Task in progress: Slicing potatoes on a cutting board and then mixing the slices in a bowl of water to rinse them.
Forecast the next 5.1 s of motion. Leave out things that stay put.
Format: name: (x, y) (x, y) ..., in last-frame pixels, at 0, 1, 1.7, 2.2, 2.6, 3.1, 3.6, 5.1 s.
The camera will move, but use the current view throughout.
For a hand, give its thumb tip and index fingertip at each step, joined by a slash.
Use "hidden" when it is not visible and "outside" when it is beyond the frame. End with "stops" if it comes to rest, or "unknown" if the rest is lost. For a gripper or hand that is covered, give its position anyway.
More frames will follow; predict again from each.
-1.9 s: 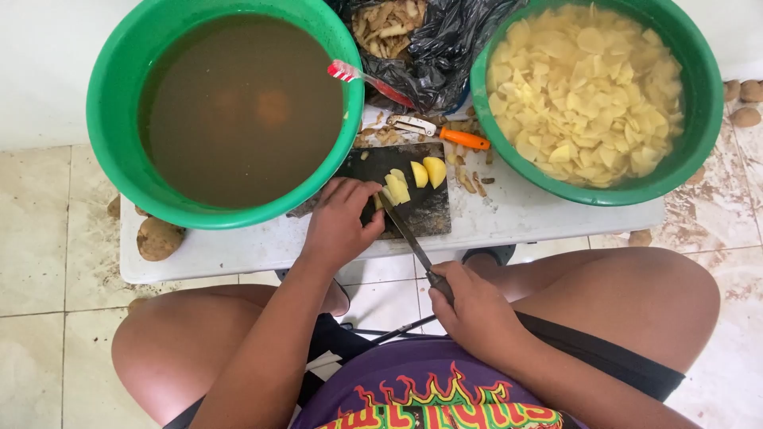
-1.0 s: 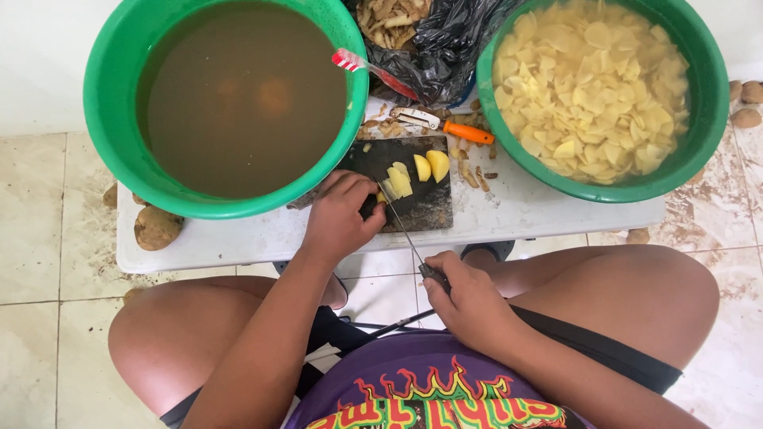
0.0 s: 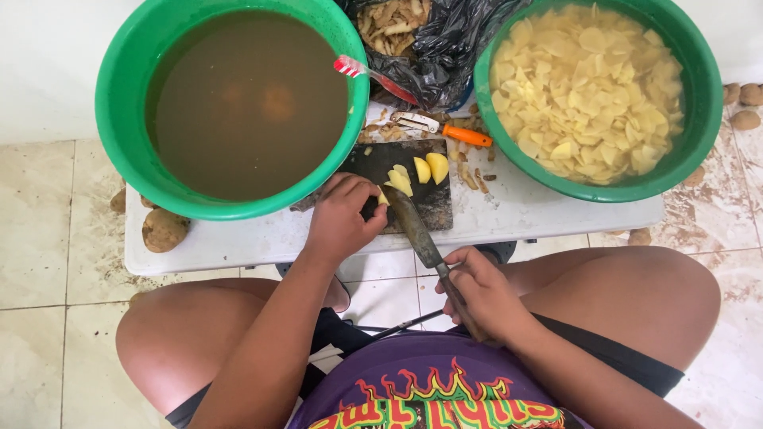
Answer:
kitchen knife with dark handle: (424, 244) (417, 248) (411, 246) (419, 246) (418, 242) (414, 248) stops
right hand: (453, 273)/(440, 262) (435, 285)/(436, 266) (423, 281)/(426, 268) (443, 275)/(436, 264) (439, 278)/(438, 261) (429, 285)/(432, 268) (421, 285)/(424, 269) (421, 287)/(426, 274)

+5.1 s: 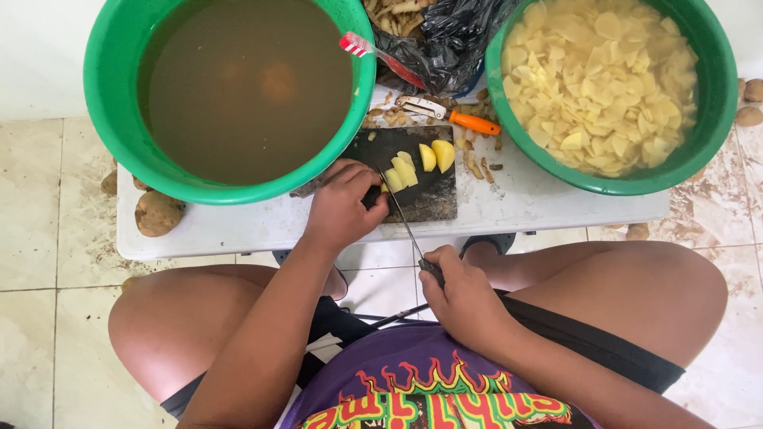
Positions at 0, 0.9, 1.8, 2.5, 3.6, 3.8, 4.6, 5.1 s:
kitchen knife with dark handle: (412, 238) (425, 233) (445, 222) (467, 202) (411, 232) (411, 227) (416, 228) (442, 207)
left hand: (379, 192)/(378, 185) (383, 192)/(377, 173) (389, 184)/(403, 169) (397, 174)/(399, 164) (378, 197)/(379, 193) (382, 195)/(385, 192) (386, 190)/(387, 183) (384, 200)/(375, 179)
right hand: (424, 276)/(429, 264) (438, 270)/(446, 252) (459, 262)/(458, 241) (475, 250)/(483, 226) (424, 262)/(419, 235) (423, 253)/(417, 227) (442, 256)/(423, 237) (463, 239)/(456, 217)

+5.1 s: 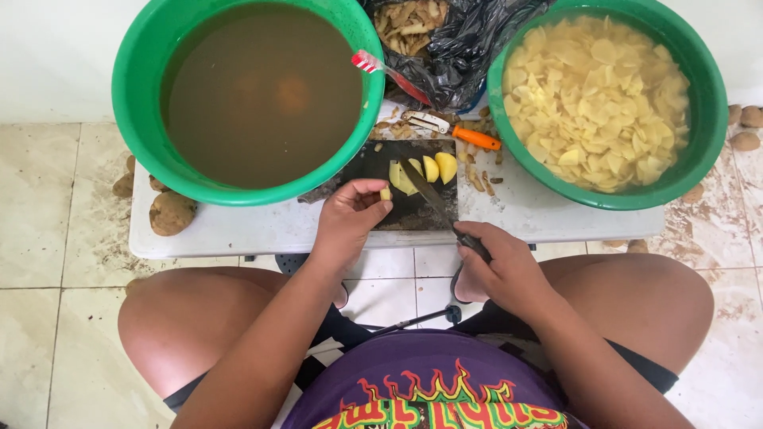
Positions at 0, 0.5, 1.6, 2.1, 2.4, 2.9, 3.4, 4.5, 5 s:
kitchen knife with dark handle: (445, 214) (437, 226) (456, 195) (421, 233) (416, 234) (413, 241) stops
small peeled potato piece: (385, 193) (377, 179) (383, 196) (383, 191) (384, 192) (385, 192) hidden (382, 189) (382, 190)
left hand: (389, 207)/(381, 187) (375, 197)/(367, 177) (379, 206)/(380, 191) (371, 189)/(376, 182) (376, 191)/(379, 189) (376, 195)/(377, 194) stops
right hand: (464, 246)/(458, 225) (465, 256)/(457, 238) (464, 237)/(469, 207) (437, 265)/(432, 242) (434, 264)/(431, 247) (427, 269)/(427, 259) (427, 272)/(424, 261) (425, 269)/(423, 260) (434, 276)/(428, 266)

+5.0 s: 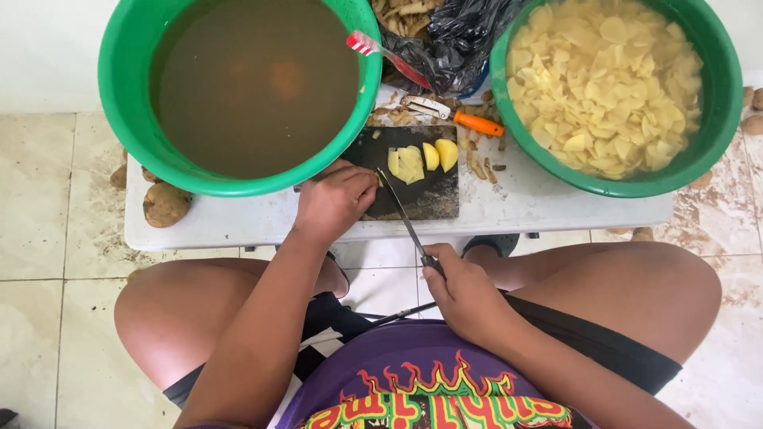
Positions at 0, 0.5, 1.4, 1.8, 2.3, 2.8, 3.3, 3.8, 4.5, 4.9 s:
kitchen knife with dark handle: (412, 234) (410, 235) (435, 224) (449, 212) (447, 212) (440, 216) (427, 216) (428, 216) (619, 142) (491, 201)
pile of thin potato slices: (405, 163) (405, 163) (405, 163) (405, 163) (405, 163) (393, 171) (394, 174) (400, 167) hidden hidden
left hand: (373, 180)/(373, 188) (375, 181)/(372, 188) (382, 188)/(393, 175) (377, 181)/(387, 177) (379, 186)/(381, 174) (376, 181)/(386, 156) (378, 182)/(393, 165) (386, 180)/(400, 171) (545, 86)/(588, 60) (413, 128)/(427, 120)
right hand: (434, 268)/(428, 257) (429, 267)/(425, 255) (454, 266)/(450, 238) (463, 256)/(468, 229) (460, 249)/(459, 227) (467, 239)/(452, 228) (456, 239)/(433, 229) (461, 241)/(437, 229) (645, 175)/(623, 164) (508, 246)/(507, 213)

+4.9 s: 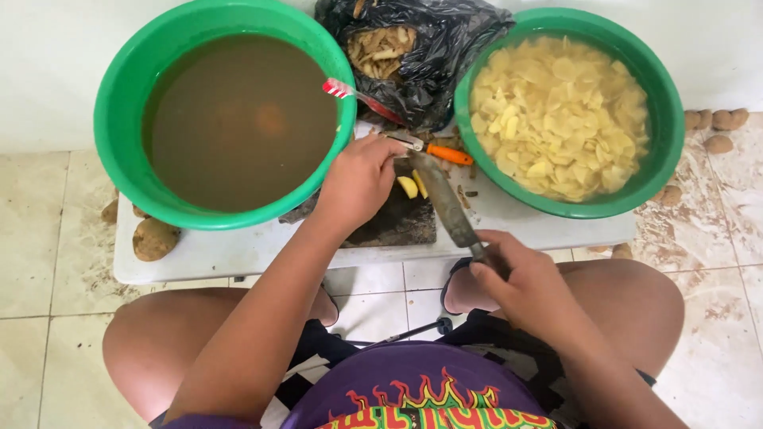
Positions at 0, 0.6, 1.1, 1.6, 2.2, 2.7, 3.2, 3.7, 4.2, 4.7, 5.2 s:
kitchen knife with dark handle: (460, 225) (411, 249) (422, 262) (419, 250) (565, 201) (551, 199) (521, 187) (450, 229) (403, 242) stops
peeled potato wedge: (408, 186) (408, 186) (408, 186) (408, 186) (408, 186) (408, 186) (412, 190) (372, 213) (377, 212) stops
single thin potato slice: hidden (365, 208) (368, 214) (373, 202) (524, 126) hidden hidden hidden hidden hidden hidden
left hand: (388, 161)/(400, 152) (359, 215)/(361, 193) (358, 215)/(360, 196) (357, 206)/(372, 191) (369, 187)/(367, 154) (369, 182)/(375, 156) (422, 208)/(407, 173) (372, 224)/(368, 206) (378, 218)/(377, 206) stops
right hand: (477, 266)/(476, 236) (430, 282)/(428, 260) (448, 291)/(440, 270) (450, 279)/(429, 261) (575, 243)/(586, 212) (561, 253)/(568, 216) (523, 243)/(539, 210) (461, 266)/(465, 235) (415, 275)/(418, 250) (418, 276)/(418, 255) (417, 282)/(417, 257)

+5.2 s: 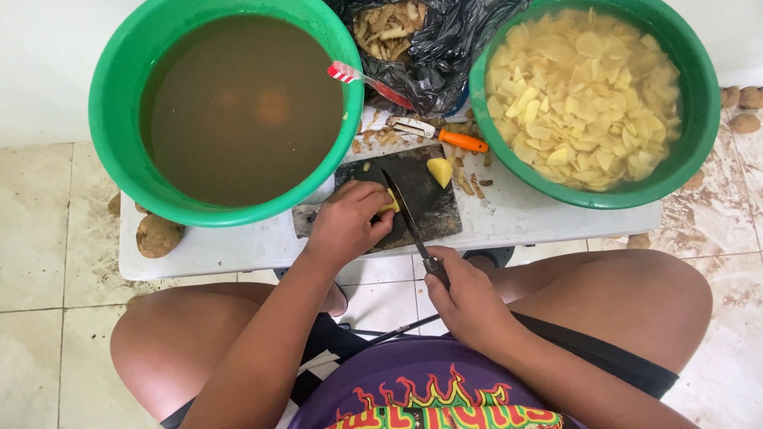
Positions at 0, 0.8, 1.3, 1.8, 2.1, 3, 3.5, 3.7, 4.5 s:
right hand: (430, 278)/(429, 251) (428, 278)/(427, 261) (437, 277)/(433, 259) (431, 283)/(429, 262) (428, 285)/(427, 267) (441, 278)/(435, 262) (437, 282)/(430, 269) (438, 282)/(430, 269) (435, 282)/(424, 268)

